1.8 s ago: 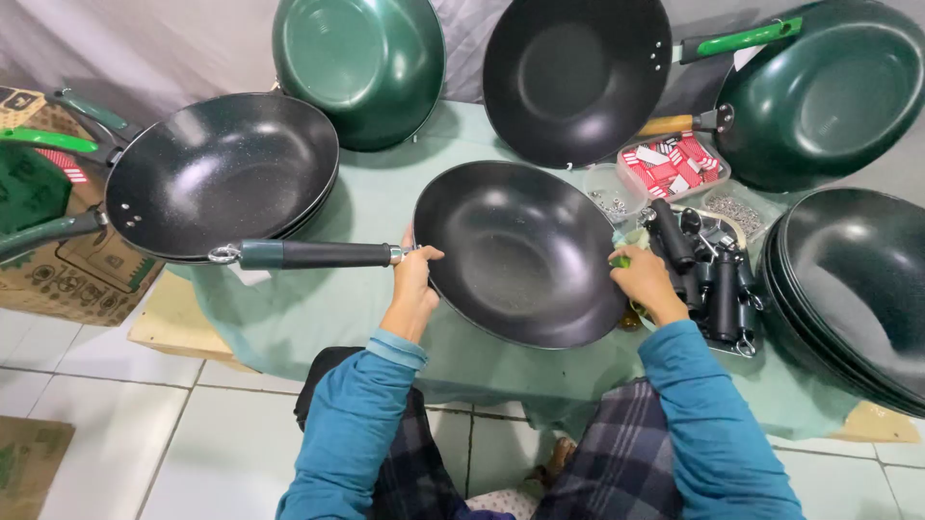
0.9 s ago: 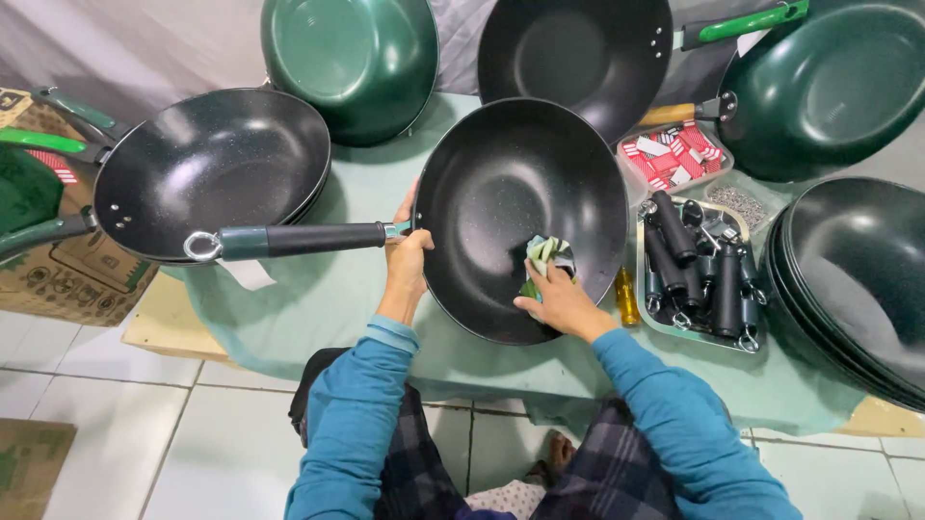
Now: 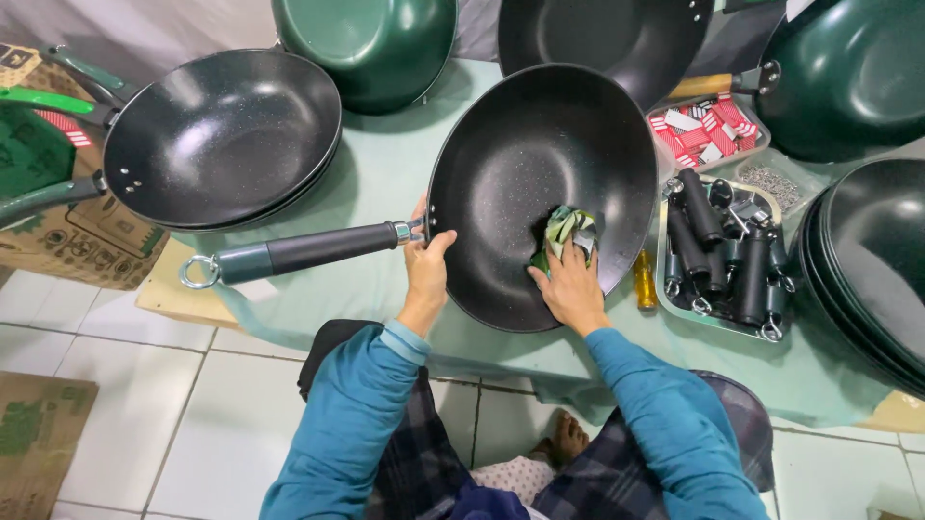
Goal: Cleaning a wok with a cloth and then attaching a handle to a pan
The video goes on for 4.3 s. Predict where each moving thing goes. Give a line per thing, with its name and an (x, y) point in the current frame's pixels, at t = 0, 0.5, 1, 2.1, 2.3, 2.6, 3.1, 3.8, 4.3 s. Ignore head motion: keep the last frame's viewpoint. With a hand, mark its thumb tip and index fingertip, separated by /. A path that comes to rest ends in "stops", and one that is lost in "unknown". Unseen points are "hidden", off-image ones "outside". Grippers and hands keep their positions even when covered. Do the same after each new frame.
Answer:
black wok with black and teal handle: (539, 198) (545, 199) (554, 192) (549, 184) stops
green patterned cloth: (567, 234) (565, 234) (509, 246) (555, 255) (550, 256) (548, 256) (587, 173) (567, 113) (522, 159)
left hand: (453, 228)/(427, 193) (455, 224)/(434, 194) (453, 205)/(440, 181) (456, 183)/(447, 165) (459, 181)/(454, 169) (456, 186)/(445, 164) (458, 188)/(448, 166) (458, 182)/(445, 167) (450, 184)/(438, 170)
right hand: (527, 269)/(547, 241) (520, 261)/(542, 238) (509, 276)/(500, 259) (563, 231)/(558, 217) (552, 249)/(555, 243) (551, 236)/(548, 213) (556, 198)/(579, 163) (541, 127)/(564, 94) (505, 177)/(519, 144)

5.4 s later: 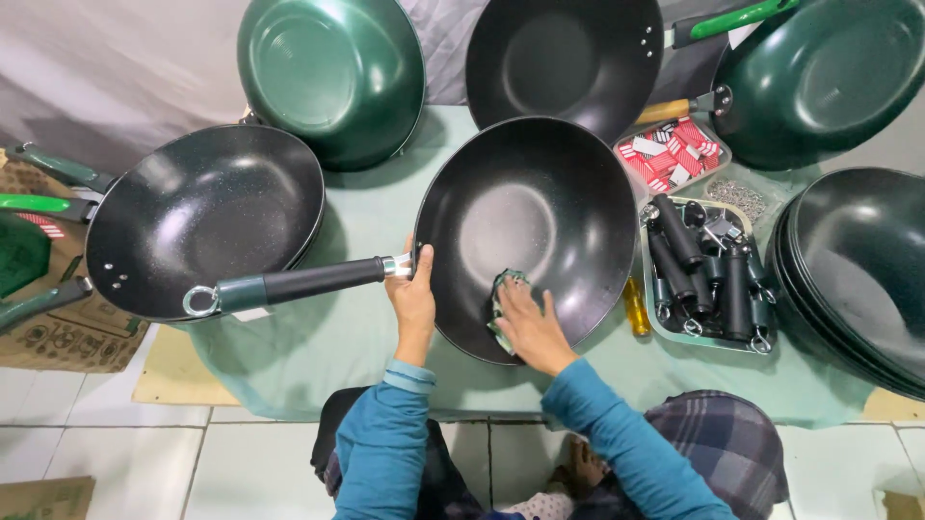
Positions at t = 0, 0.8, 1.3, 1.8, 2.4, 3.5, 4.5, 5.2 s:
green patterned cloth: (507, 299) (585, 212) (596, 199) (499, 105) (537, 159) (542, 194) (444, 238) (472, 244)
left hand: (428, 248)/(412, 234) (435, 249)/(416, 234) (433, 265)/(414, 235) (433, 265)/(418, 236) (437, 271)/(421, 239) (439, 271)/(423, 242) (426, 248)/(424, 238) (443, 250)/(427, 237)
right hand: (496, 322)/(499, 288) (557, 237)/(568, 204) (571, 223)/(576, 190) (475, 143)/(485, 106) (500, 171)/(531, 140) (523, 216)/(531, 186) (438, 271)/(436, 232) (459, 275)/(458, 240)

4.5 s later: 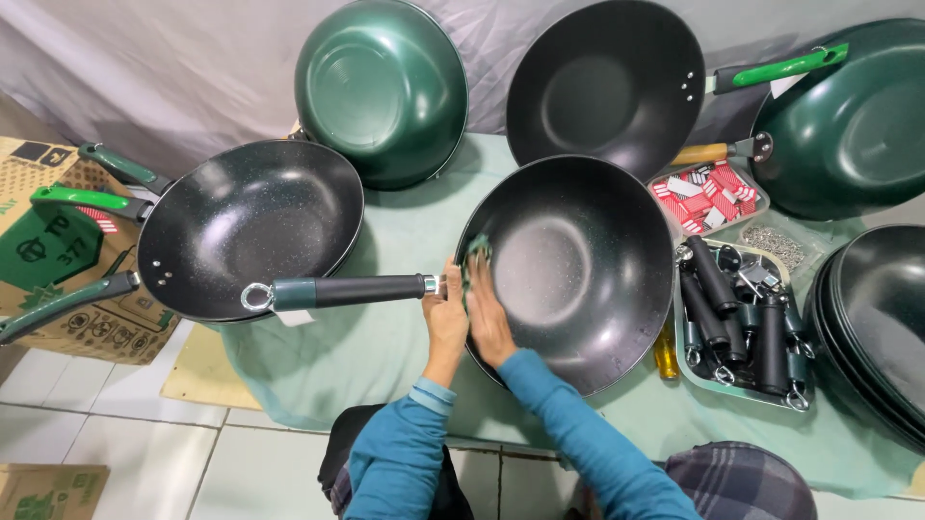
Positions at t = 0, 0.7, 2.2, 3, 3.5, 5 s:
green patterned cloth: (477, 260) (503, 268) (575, 229) (612, 255) (481, 281) (548, 326)
right hand: (469, 292)/(470, 254) (487, 297)/(489, 263) (545, 238)/(569, 212) (581, 274)/(598, 246) (472, 313)/(464, 283) (531, 351)/(539, 319)

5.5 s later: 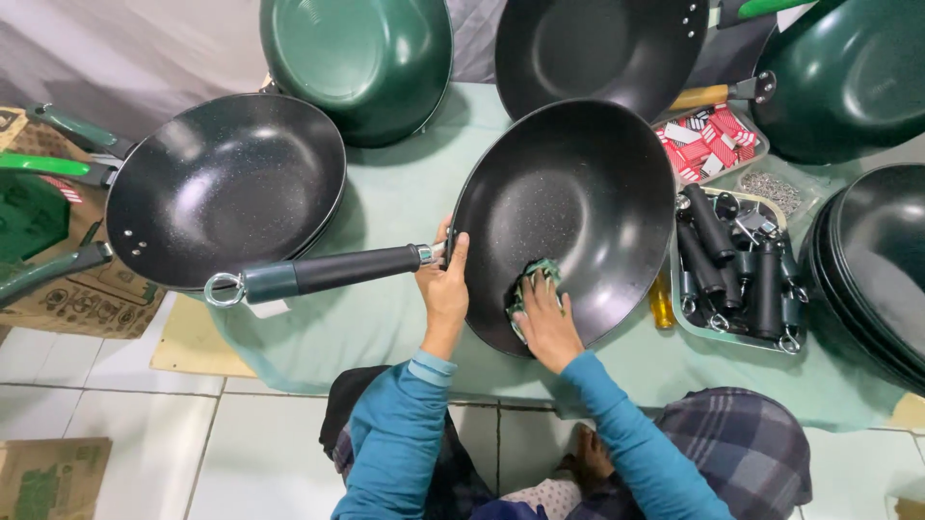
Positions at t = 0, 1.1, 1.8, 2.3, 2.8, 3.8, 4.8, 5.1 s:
black wok with black and teal handle: (561, 227) (563, 226) (578, 227) (574, 231) (575, 232) (579, 229) stops
green patterned cloth: (535, 285) (598, 163) (620, 93) (608, 107) (532, 160) (522, 152) (533, 189) (511, 175)
left hand: (468, 235)/(453, 218) (468, 231)/(449, 215) (485, 233)/(468, 212) stops
right hand: (516, 313)/(525, 281) (587, 198)/(575, 167) (582, 126)/(606, 90) (568, 125)/(608, 97) (505, 197)/(517, 161) (501, 179)/(527, 136) (512, 224)/(511, 193) (486, 211)/(499, 170)

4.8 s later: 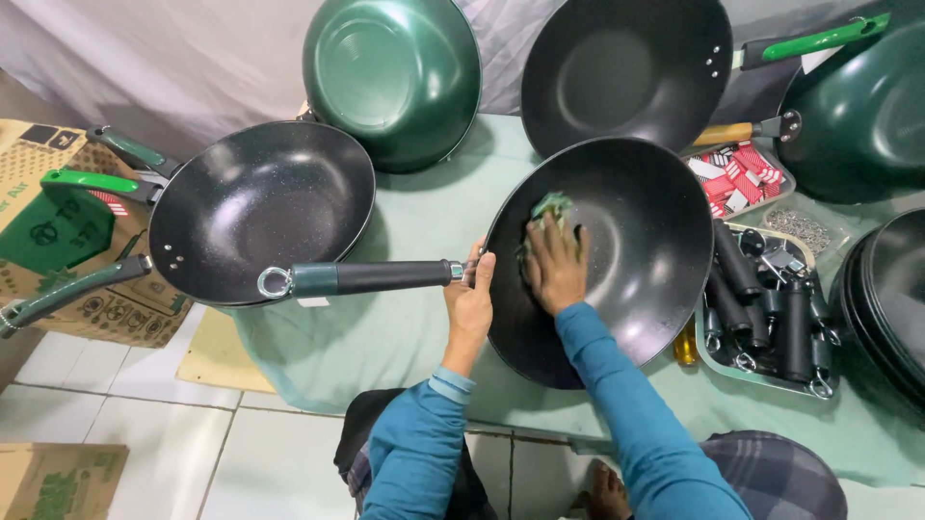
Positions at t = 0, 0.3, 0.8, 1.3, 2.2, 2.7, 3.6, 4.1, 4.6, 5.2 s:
green patterned cloth: (549, 220) (528, 206) (627, 235) (524, 279) (505, 311) (499, 279) (318, 269) (405, 259) (427, 258) (397, 264)
left hand: (490, 254)/(482, 239) (492, 256)/(484, 239) (487, 257)/(483, 242) (487, 261)/(488, 241) (494, 266)/(481, 244) (498, 271)/(488, 242) (495, 277)/(485, 247) (495, 277)/(483, 245) (438, 298)/(425, 269) (489, 269)/(476, 237)
right hand: (527, 253)/(527, 223) (502, 239)/(517, 201) (595, 256)/(612, 227) (500, 306)/(510, 271) (500, 338)/(496, 314) (519, 254)/(507, 232) (307, 309)/(279, 272) (391, 293)/(377, 246) (411, 291)/(401, 250) (382, 298)/(370, 259)

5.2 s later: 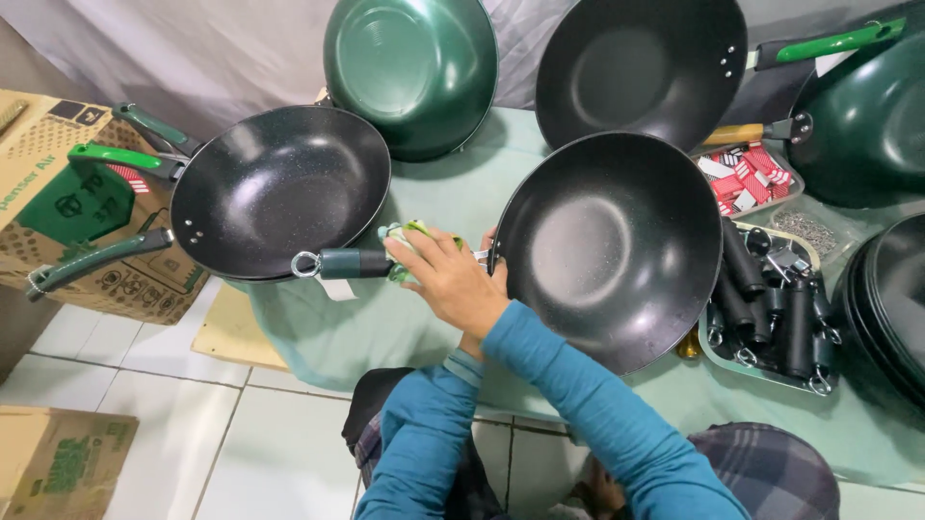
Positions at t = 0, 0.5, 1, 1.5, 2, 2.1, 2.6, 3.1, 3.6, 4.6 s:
green patterned cloth: (413, 247) (502, 207) (528, 177) (560, 180) (590, 179) (576, 185) (588, 195) (594, 229) (521, 251) (609, 296)
right hand: (397, 280)/(387, 240) (485, 255)/(495, 215) (515, 217)/(521, 172) (538, 192)/(564, 158) (566, 192)/(589, 161) (556, 203)/(570, 172) (566, 213)/(580, 181) (575, 253)/(585, 222) (503, 288)/(507, 254) (586, 321)/(599, 289)

